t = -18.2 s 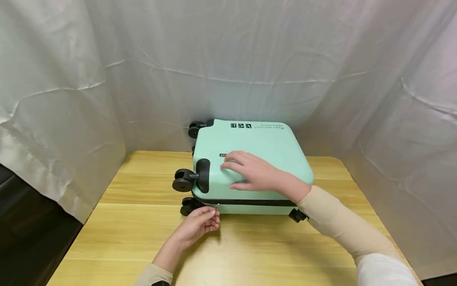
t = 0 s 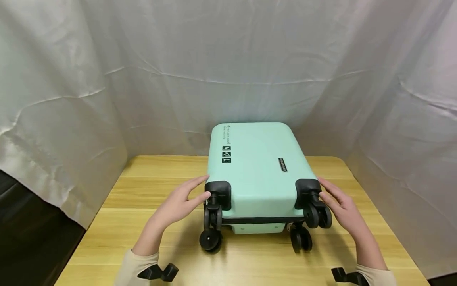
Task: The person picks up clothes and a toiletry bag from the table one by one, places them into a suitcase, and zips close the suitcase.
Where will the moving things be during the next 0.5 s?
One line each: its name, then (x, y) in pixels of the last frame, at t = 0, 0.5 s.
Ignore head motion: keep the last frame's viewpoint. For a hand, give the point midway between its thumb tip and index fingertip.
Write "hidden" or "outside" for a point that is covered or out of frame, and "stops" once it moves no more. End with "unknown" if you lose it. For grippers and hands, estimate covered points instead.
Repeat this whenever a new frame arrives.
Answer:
right hand: (321, 187) (332, 199)

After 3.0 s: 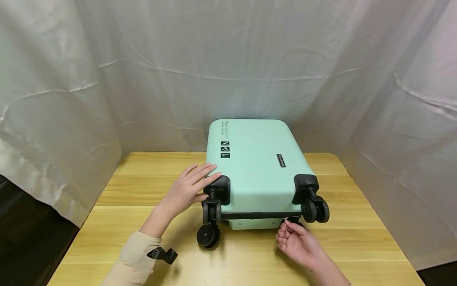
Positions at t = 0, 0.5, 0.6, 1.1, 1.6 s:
metal zipper pull: (286, 221) (278, 220) (277, 220) (271, 223) (266, 223)
right hand: (286, 223) (277, 221) (277, 221) (272, 223) (266, 224)

